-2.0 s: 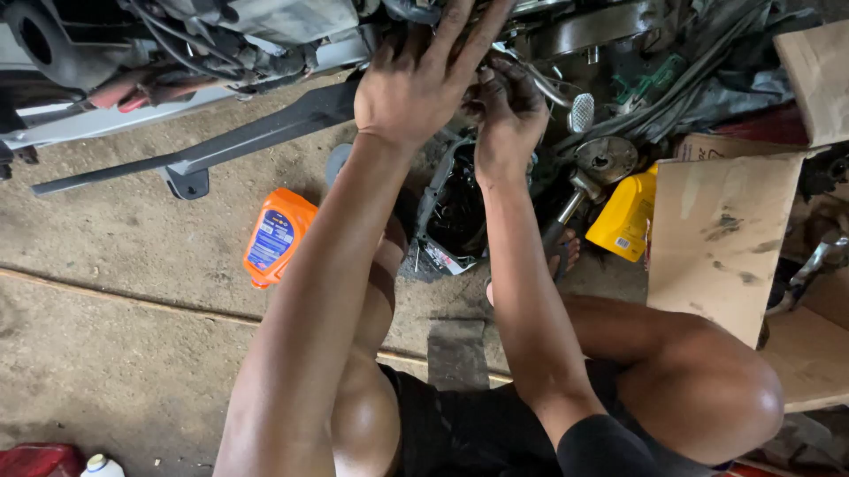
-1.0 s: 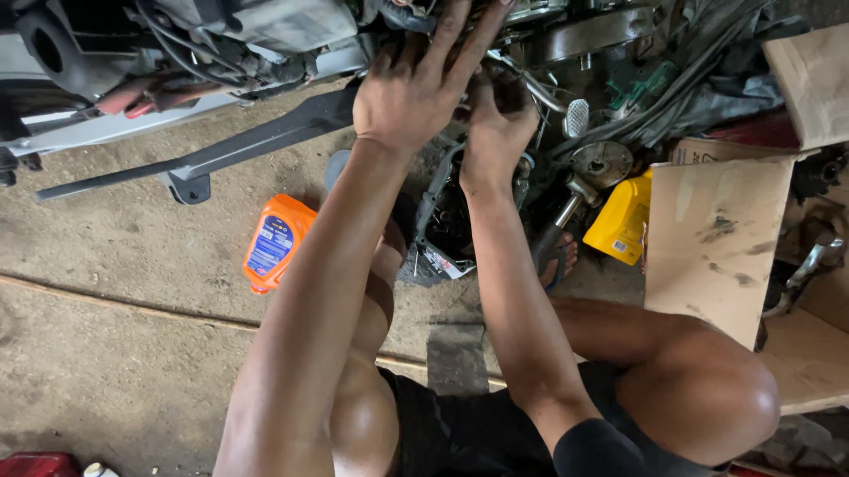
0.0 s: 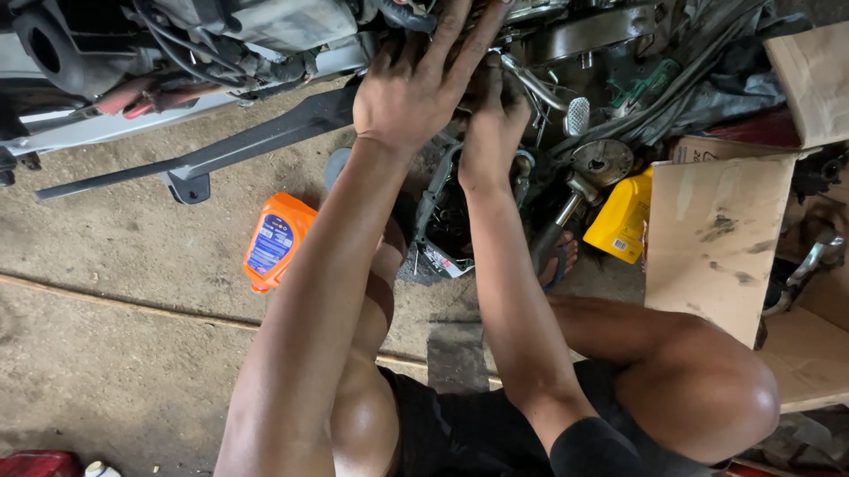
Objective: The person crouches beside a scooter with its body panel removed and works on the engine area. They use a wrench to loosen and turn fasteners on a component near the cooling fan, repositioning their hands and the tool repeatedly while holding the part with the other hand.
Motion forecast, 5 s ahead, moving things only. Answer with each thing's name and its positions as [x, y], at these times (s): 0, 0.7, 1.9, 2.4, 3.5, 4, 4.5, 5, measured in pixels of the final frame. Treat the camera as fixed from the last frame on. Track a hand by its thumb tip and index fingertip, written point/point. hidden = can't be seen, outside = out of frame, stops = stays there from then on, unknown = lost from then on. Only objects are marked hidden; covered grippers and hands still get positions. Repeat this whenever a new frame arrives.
left hand: [453, 40]/outside [445, 46]/[495, 4] [452, 42]/outside [475, 49]/[495, 1] [454, 56]/[494, 12] [458, 60]/[488, 18] [455, 65]/[481, 25] [454, 61]/[480, 30]
right hand: [495, 67]/[464, 62] [482, 70]/[471, 61] [476, 72]/[489, 53] [488, 70]/[459, 70] [479, 76]/[470, 86] [489, 73]/[465, 99] [479, 84]/[467, 95] [460, 225]/[464, 216]

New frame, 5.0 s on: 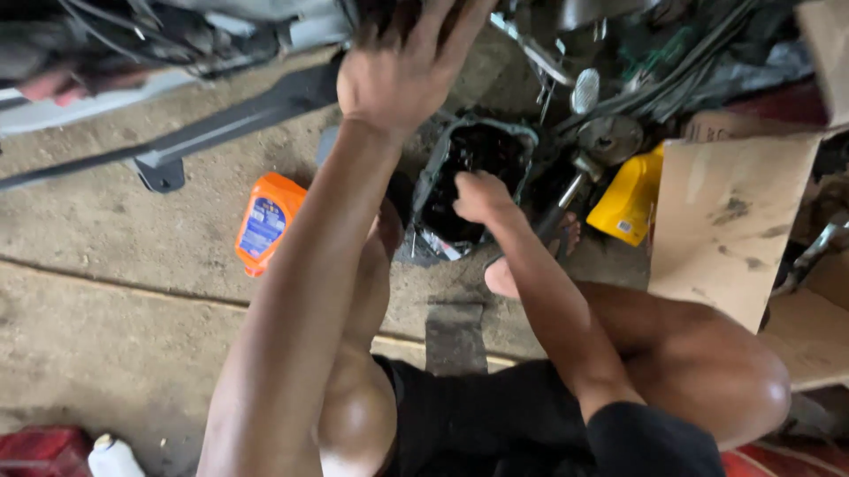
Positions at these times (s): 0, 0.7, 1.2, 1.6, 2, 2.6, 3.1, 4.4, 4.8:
left hand: [453, 21]/outside [447, 20]/outside [450, 17]/outside [447, 19]/outside [440, 20]/outside [442, 19]/outside [439, 18]/outside [440, 31]/[459, 4] [440, 34]/[453, 8]
right hand: [463, 202]/[467, 192] [475, 179]/[474, 171] [493, 179]/[491, 159] [465, 205]/[465, 197] [450, 205]/[457, 188] [422, 215]/[429, 225] [422, 216]/[429, 233] [540, 176]/[538, 170] [534, 170]/[532, 171]

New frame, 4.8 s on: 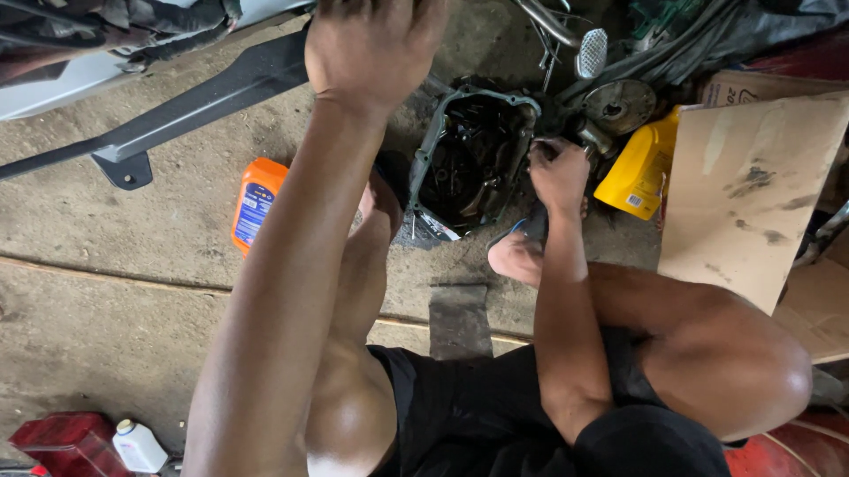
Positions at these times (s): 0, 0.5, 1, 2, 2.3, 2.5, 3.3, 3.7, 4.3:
left hand: outside outside outside [479, 33]/[441, 19] [469, 29]/outside [481, 9]/outside [474, 29]/outside [476, 22]/outside [468, 16]/outside
right hand: [536, 145]/[534, 146] [478, 180]/[481, 178] [458, 173]/[464, 180] [474, 98]/[478, 87] [495, 93]/[494, 56] [626, 9]/outside outside outside outside

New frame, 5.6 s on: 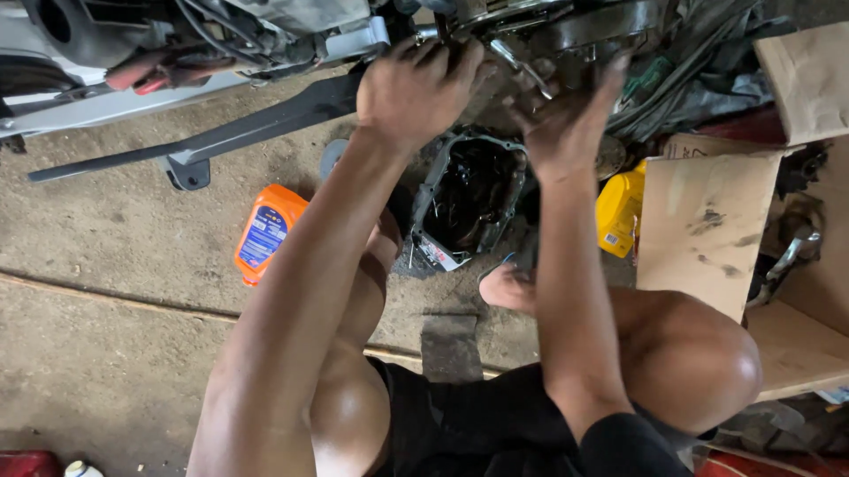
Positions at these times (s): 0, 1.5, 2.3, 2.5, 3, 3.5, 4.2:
left hand: [477, 54]/[461, 40] [498, 73]/[463, 83] [483, 66]/[453, 70] [481, 67]/[454, 76] [478, 77]/[443, 77] [495, 80]/[458, 95] [501, 80]/[459, 87]
right hand: [624, 68]/[559, 51] [508, 82]/[501, 84] [514, 75]/[508, 68] [513, 76]/[505, 85] [514, 86]/[501, 84] [512, 75]/[499, 73] [511, 74]/[488, 72]

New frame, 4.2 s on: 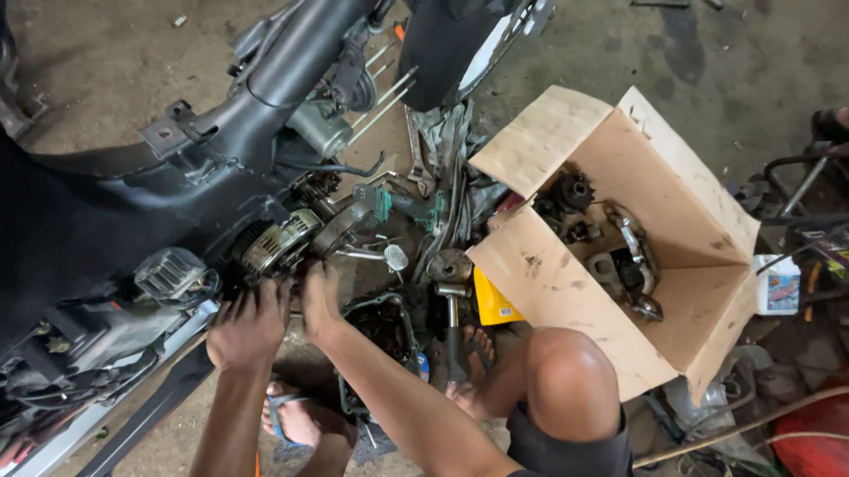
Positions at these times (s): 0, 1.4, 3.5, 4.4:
round steel clutch drum: [340, 228] [340, 228] [358, 244] [330, 216]
left hand: [283, 281]/[263, 300] [258, 321]/[253, 307] unknown
right hand: [313, 259]/[307, 262] [309, 266]/[315, 268] [327, 276]/[353, 219] [333, 193]/[345, 208]

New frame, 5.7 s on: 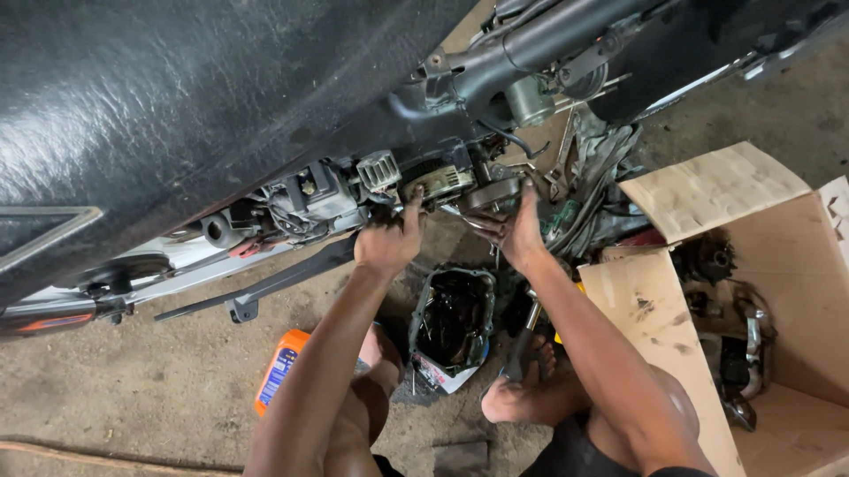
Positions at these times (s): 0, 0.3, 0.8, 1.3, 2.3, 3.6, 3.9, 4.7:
left hand: [414, 216]/[416, 189] [409, 217]/[417, 187] [408, 216]/[408, 204] [411, 216]/[414, 195] [410, 220]/[434, 182] [409, 219]/[431, 184] [408, 218]/[421, 181] [409, 217]/[427, 187]
right hand: [527, 174]/[508, 194] [501, 184]/[529, 187] [532, 176]/[504, 192] [524, 179]/[511, 198] [509, 187]/[522, 177] [511, 177]/[531, 184] [536, 181]/[516, 190] [491, 201]/[466, 196]

